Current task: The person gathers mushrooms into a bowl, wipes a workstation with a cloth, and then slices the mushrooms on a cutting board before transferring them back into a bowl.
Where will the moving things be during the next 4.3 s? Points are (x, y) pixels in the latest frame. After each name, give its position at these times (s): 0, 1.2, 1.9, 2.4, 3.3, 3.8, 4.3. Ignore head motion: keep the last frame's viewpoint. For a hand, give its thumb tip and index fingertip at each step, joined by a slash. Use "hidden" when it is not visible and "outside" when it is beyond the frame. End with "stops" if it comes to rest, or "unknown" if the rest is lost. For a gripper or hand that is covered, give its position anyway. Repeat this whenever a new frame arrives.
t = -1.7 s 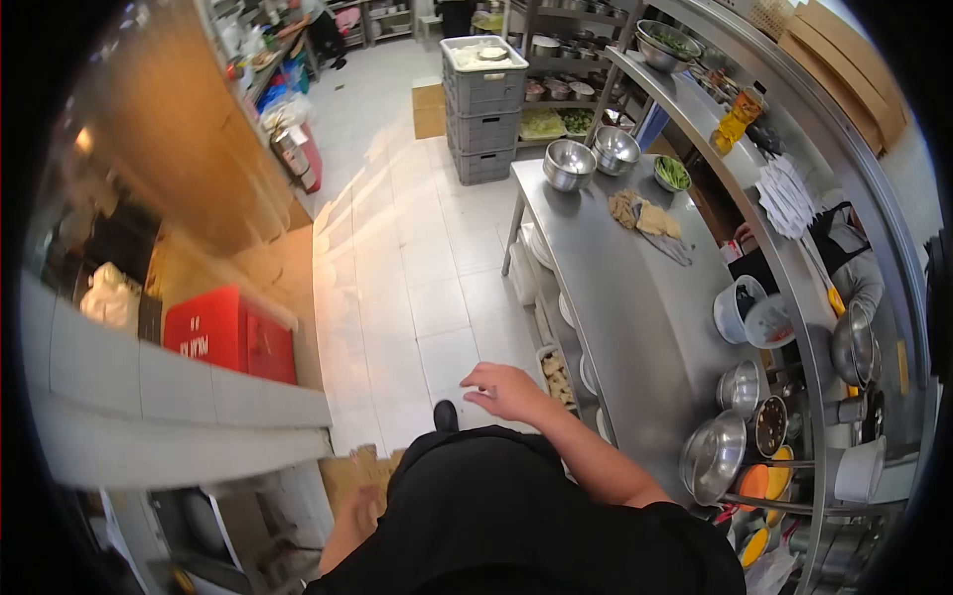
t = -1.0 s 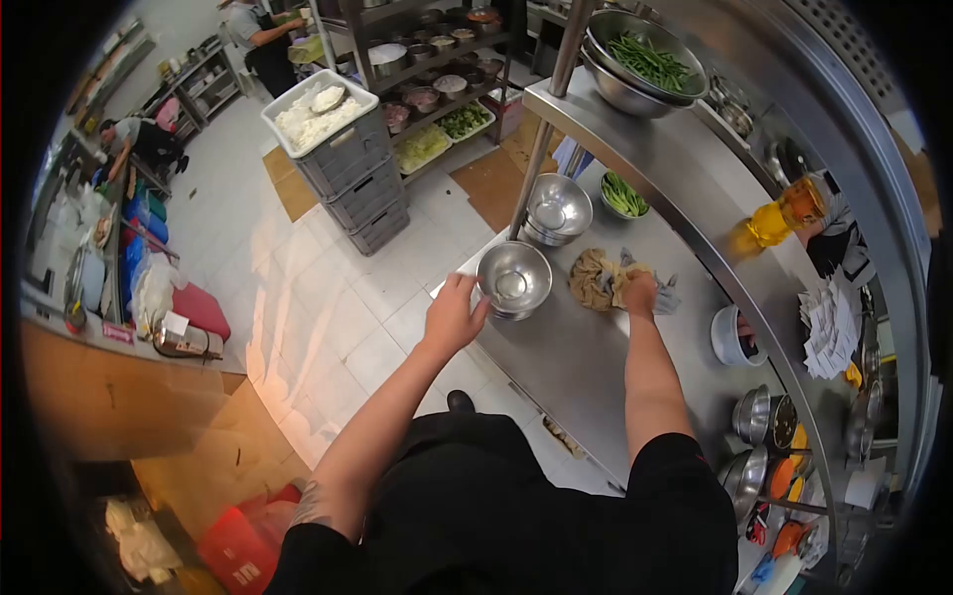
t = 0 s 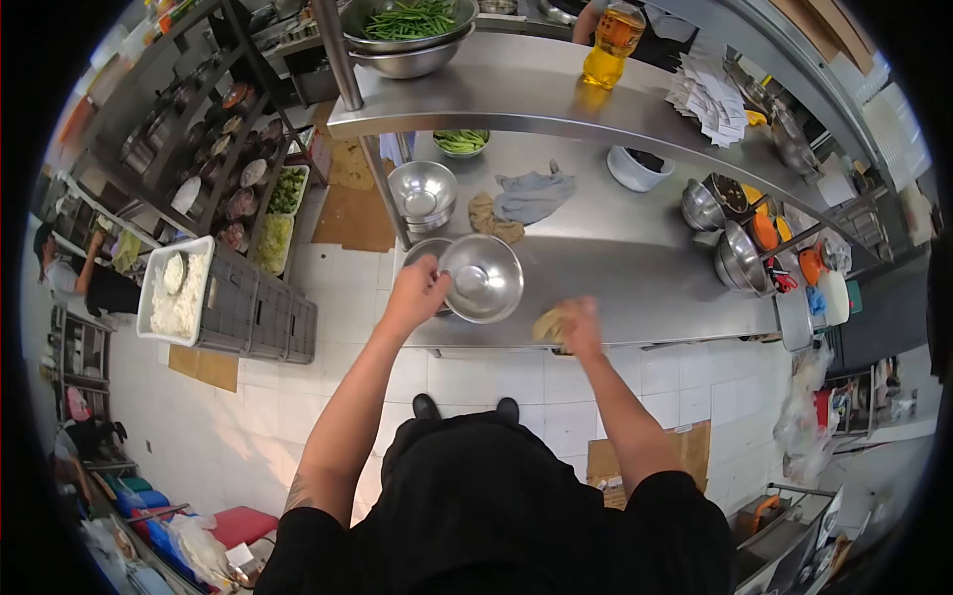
small steel bowl: (481, 278) (601, 324) (302, 263) (257, 192) (209, 121) (191, 92) (187, 110)
yellow cloth: (552, 326) (644, 359) (536, 279) stops
left hand: (447, 276)/(435, 283) (578, 314)/(571, 314) (276, 277)/(279, 284) (232, 200)/(235, 209) (172, 105)/(170, 124) (174, 107)/(175, 121) (163, 115)/(162, 116)
right hand: (561, 315)/(562, 302) (620, 373)/(619, 369) (336, 321)/(337, 314) (260, 175)/(268, 173) (210, 104)/(215, 104) (191, 82)/(198, 78) (191, 97)/(197, 97)

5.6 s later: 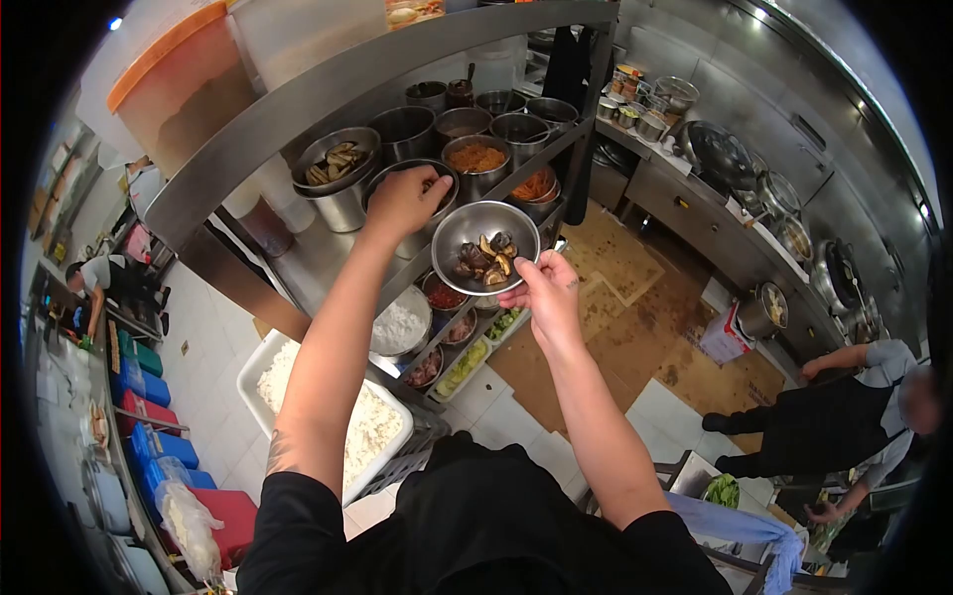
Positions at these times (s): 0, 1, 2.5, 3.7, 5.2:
small steel bowl: (485, 248) (505, 267) outside hidden hidden
pile of dark mushrooms: (487, 259) (504, 280) outside hidden hidden
left hand: (449, 180)/(436, 188) (447, 184)/(427, 202) outside unknown
right hand: (519, 256)/(528, 268) (544, 281)/(548, 290) outside unknown

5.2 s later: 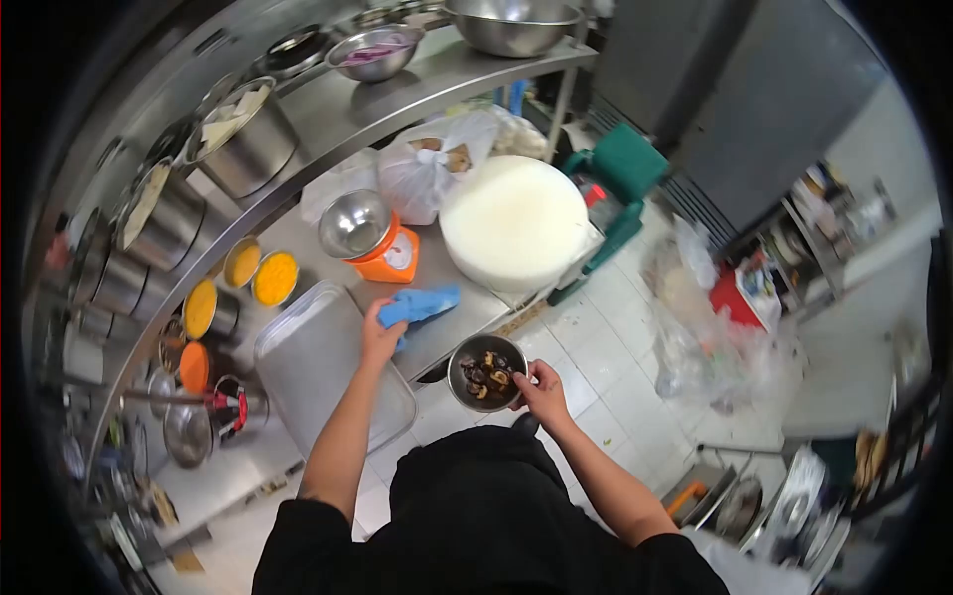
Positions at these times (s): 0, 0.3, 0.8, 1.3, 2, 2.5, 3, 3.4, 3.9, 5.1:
small steel bowl: (487, 373) (462, 328) (455, 309) (439, 303) (485, 227) (507, 152) (467, 178) (447, 281) stops
blue cloth: (415, 308) (281, 408) (268, 457) (274, 432) stops
red-handled knife: (594, 195) (594, 195) (594, 195) (594, 195) (600, 176) (647, 166) (611, 198) (603, 213) (601, 213) (549, 220)
pile of dark mushrooms: (487, 375) (464, 330) (454, 314) (439, 303) (478, 238) (510, 176) stops
left hand: (404, 326)/(392, 304) (282, 422)/(267, 416) (255, 454)/(254, 462) (402, 340)/(381, 339) (476, 241)/(470, 239) (493, 166)/(490, 161) (464, 203)/(457, 201) (447, 318)/(445, 326) (511, 195)/(512, 187) (517, 232)/(519, 228)
right hand: (514, 374)/(525, 382) (487, 322)/(499, 324) (475, 311)/(487, 317) (566, 236)/(562, 241) (609, 166)/(605, 167) (691, 159)/(683, 163) (654, 206)/(648, 206) (626, 222)/(617, 227) (619, 231)/(613, 228) (584, 226)/(585, 219)

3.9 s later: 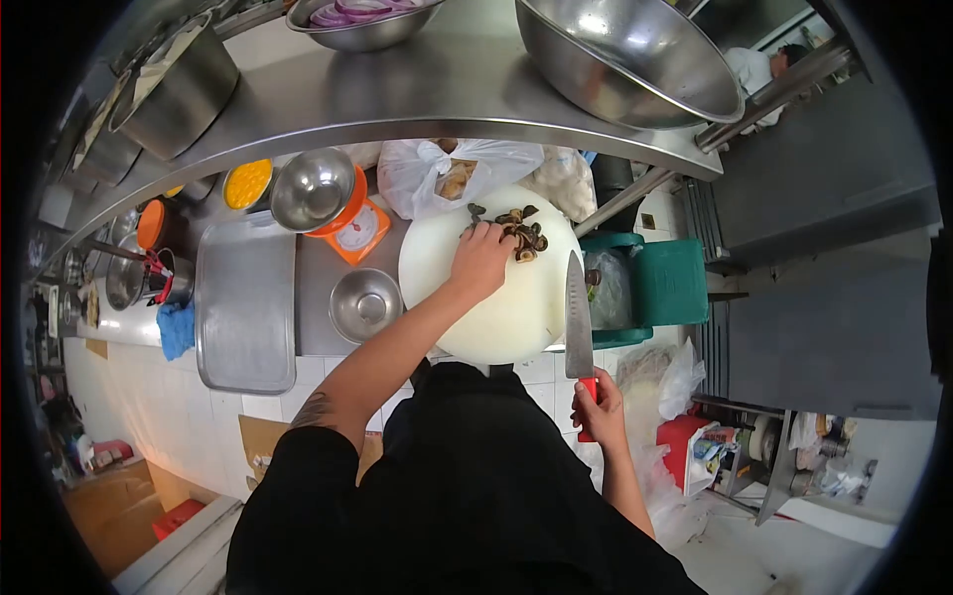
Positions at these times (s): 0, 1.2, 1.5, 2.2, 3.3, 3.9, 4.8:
red-handled knife: (579, 345) (512, 317) (492, 303) (482, 298) (481, 298) (488, 320) (495, 307)
dark mushroom piece: hidden (474, 265) (474, 265) (474, 265) (474, 265) (480, 254) (471, 293)
left hand: (499, 254)/(507, 245) (468, 306)/(473, 303) (466, 305)/(471, 303) (464, 306)/(468, 303) (461, 308)/(468, 302) (468, 269)/(478, 260) (465, 306)/(468, 301)
right hand: (576, 383)/(578, 370) (543, 352)/(551, 346) (523, 337)/(530, 331) (514, 331)/(520, 325) (508, 329)/(517, 322) (512, 346)/(521, 337) (521, 338)/(530, 333)

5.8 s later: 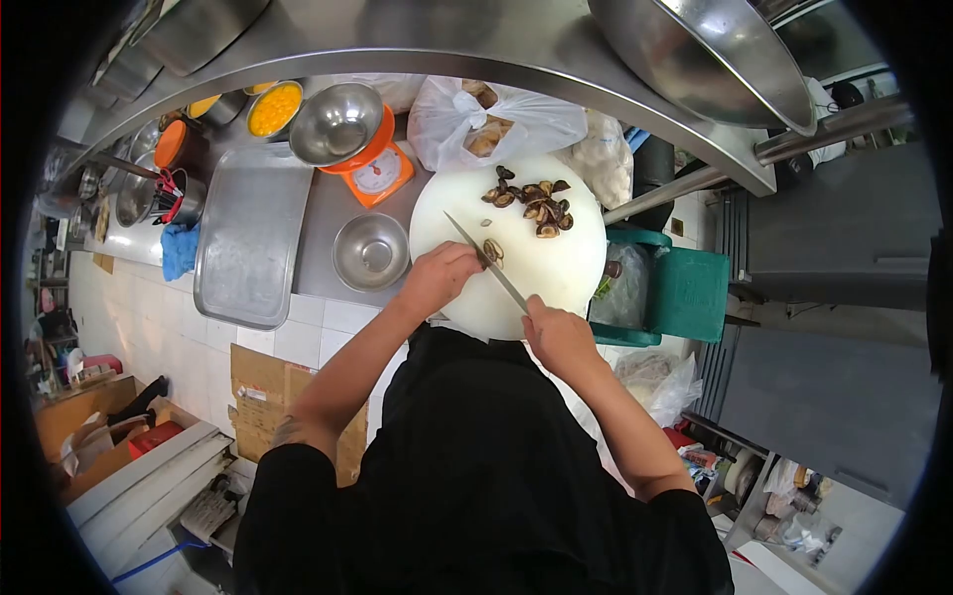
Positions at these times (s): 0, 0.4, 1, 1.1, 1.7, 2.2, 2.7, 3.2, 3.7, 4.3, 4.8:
red-handled knife: (503, 280) (502, 277) (504, 280) (514, 279) (501, 289) (500, 298) (499, 297) (502, 282) (499, 287) (503, 299) (498, 290)
dark mushroom piece: hidden hidden (492, 195) (492, 195) (511, 203) (504, 268) (502, 256) (464, 281) (468, 277) stops
left hand: (470, 270)/(475, 269) (470, 270)/(475, 269) (470, 270)/(477, 267) (471, 269)/(479, 264) (498, 211)/(502, 205) (500, 262)/(507, 256) (494, 261)/(504, 254) (460, 292)/(463, 279) stops
right hand: (526, 319)/(536, 314) (525, 317)/(536, 311) (526, 318)/(538, 313) (532, 322)/(545, 319) (519, 325)/(532, 320) (516, 326)/(527, 322) (515, 328)/(526, 322) (522, 321)/(534, 318) (523, 327)/(535, 324) (538, 340)/(546, 335) (530, 328)/(539, 322)

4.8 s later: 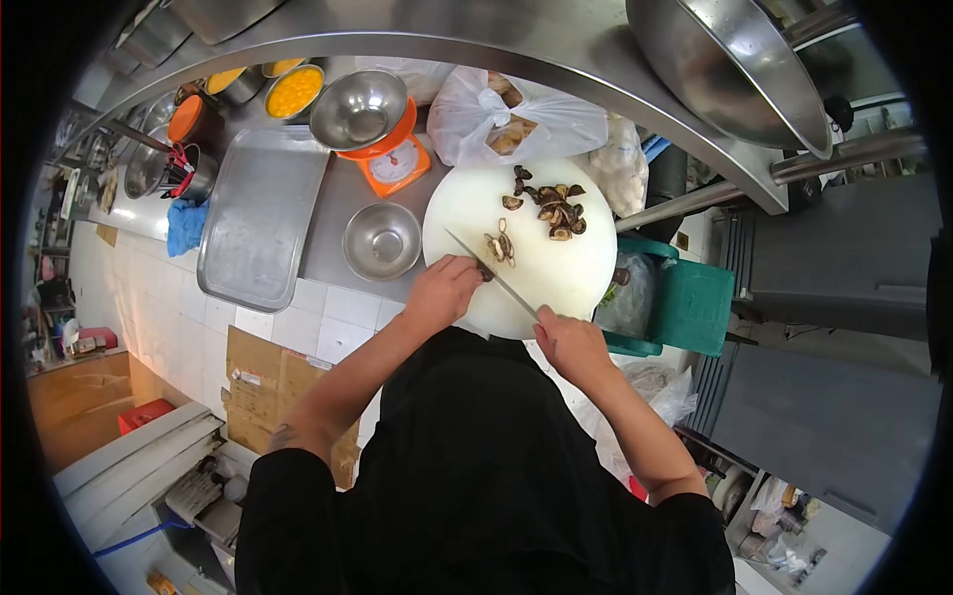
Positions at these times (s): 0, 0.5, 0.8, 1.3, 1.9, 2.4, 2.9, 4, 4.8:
red-handled knife: (509, 289) (512, 294) (495, 280) (499, 275) (504, 290) (508, 275) (507, 283) (490, 273) (489, 268)
dark mushroom piece: (484, 272) (483, 271) (482, 271) (482, 271) (489, 248) stops
dark mushroom piece: (512, 202) (512, 202) (512, 202) (512, 202) (519, 194) (477, 257) (482, 266) stops
left hand: (475, 284)/(478, 280) (475, 283)/(478, 278) (474, 283)/(476, 279) (471, 284)/(476, 276) (512, 204)/(519, 195) (478, 271)/(482, 261) (470, 275)/(477, 270) stops
right hand: (538, 328)/(548, 323) (540, 332)/(548, 327) (526, 322)/(534, 316) (525, 318)/(536, 314) (529, 325)/(540, 319) (530, 318)/(542, 315) (535, 326)/(545, 321) (520, 311)/(529, 305) (518, 307)/(531, 302)

